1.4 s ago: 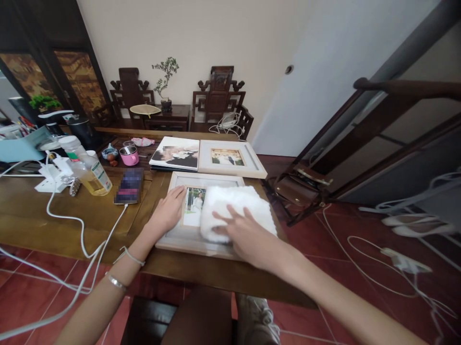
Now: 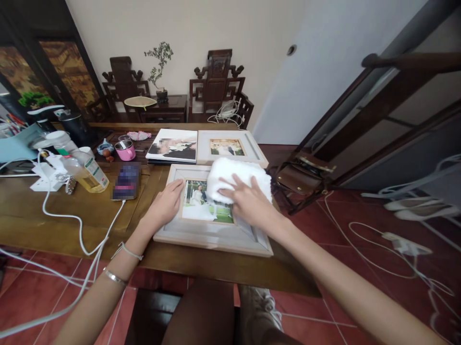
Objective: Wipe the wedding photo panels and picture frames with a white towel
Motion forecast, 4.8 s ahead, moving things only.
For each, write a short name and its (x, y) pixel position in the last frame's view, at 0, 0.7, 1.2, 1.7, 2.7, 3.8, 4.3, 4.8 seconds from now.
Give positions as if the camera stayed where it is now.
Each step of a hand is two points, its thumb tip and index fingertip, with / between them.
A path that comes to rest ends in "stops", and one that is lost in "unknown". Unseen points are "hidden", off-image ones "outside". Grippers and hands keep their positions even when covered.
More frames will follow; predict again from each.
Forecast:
white towel: (238, 183) (243, 190) (242, 206) (238, 178) (240, 197) (248, 227) (246, 198) (236, 169)
left hand: (179, 194)/(186, 184) (170, 198)/(184, 182) (172, 194)/(185, 180) stops
right hand: (242, 205)/(216, 191) (276, 214)/(228, 198) (253, 230)/(216, 221) (241, 199)/(217, 188) (246, 219)/(216, 210) (276, 256)/(224, 244) (255, 218)/(223, 211) (237, 190)/(215, 179)

